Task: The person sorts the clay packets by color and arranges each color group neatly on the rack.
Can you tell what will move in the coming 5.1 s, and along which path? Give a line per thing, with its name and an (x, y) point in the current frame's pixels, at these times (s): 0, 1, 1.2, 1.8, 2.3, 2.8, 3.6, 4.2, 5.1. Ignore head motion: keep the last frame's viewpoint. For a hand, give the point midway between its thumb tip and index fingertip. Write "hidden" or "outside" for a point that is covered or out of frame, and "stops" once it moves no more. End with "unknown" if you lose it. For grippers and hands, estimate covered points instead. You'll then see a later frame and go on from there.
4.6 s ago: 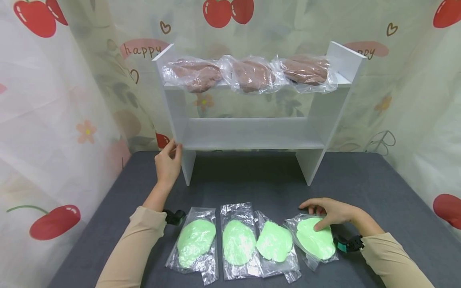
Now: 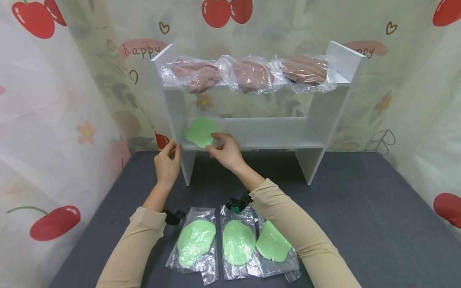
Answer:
green clay packet: (274, 243) (274, 243) (274, 243) (274, 243) (274, 242) (273, 241) (276, 224) (277, 201) (265, 171)
right hand: (209, 141) (234, 155) (244, 169) (271, 207) (275, 224) (272, 226) (277, 212) (281, 191) (274, 164)

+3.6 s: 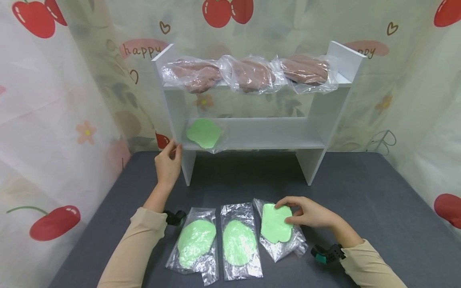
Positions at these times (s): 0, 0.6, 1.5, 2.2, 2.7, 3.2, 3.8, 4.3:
green clay packet: (277, 224) (278, 201) (266, 172) (254, 153) (250, 138) (247, 133) (243, 132) (241, 131)
right hand: (277, 212) (282, 192) (275, 164) (263, 146) (260, 134) (256, 132) (251, 133) (248, 137)

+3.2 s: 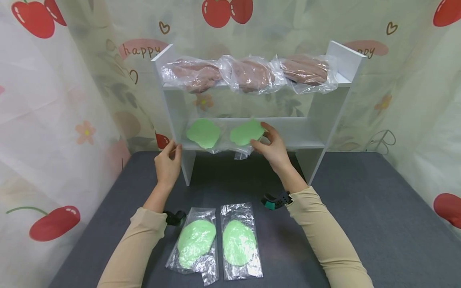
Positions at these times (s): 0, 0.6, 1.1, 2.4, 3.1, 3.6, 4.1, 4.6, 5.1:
green clay packet: (239, 242) (239, 242) (239, 242) (239, 242) (239, 242) (237, 243) (235, 244) (236, 239) (236, 228)
right hand: (256, 132) (251, 133) (247, 137) (256, 188) (249, 219) (244, 226) (243, 228) (244, 228) (244, 222)

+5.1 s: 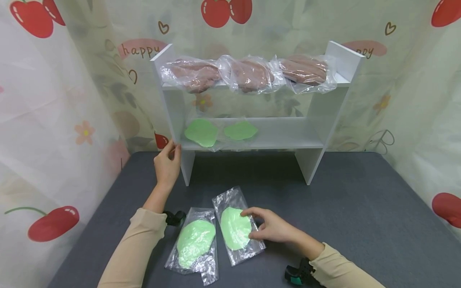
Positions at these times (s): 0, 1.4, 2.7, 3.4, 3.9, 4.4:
green clay packet: (236, 228) (254, 167) (274, 133) (269, 134) stops
right hand: (244, 222) (268, 167) (285, 132) (282, 131) (278, 145) (237, 193)

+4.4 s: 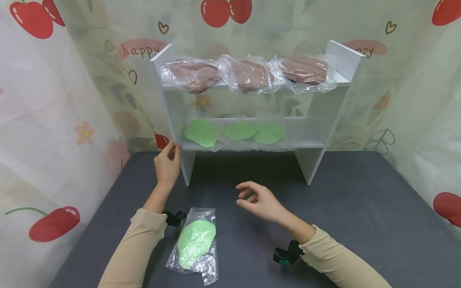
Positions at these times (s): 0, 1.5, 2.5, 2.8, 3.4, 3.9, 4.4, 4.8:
green clay packet: (196, 243) (193, 244) (209, 240) (217, 234) (229, 212) (243, 186) (264, 163) (282, 145)
right hand: (237, 193) (203, 227) (220, 225) (227, 219) (242, 201) (260, 182) (276, 166) (294, 152)

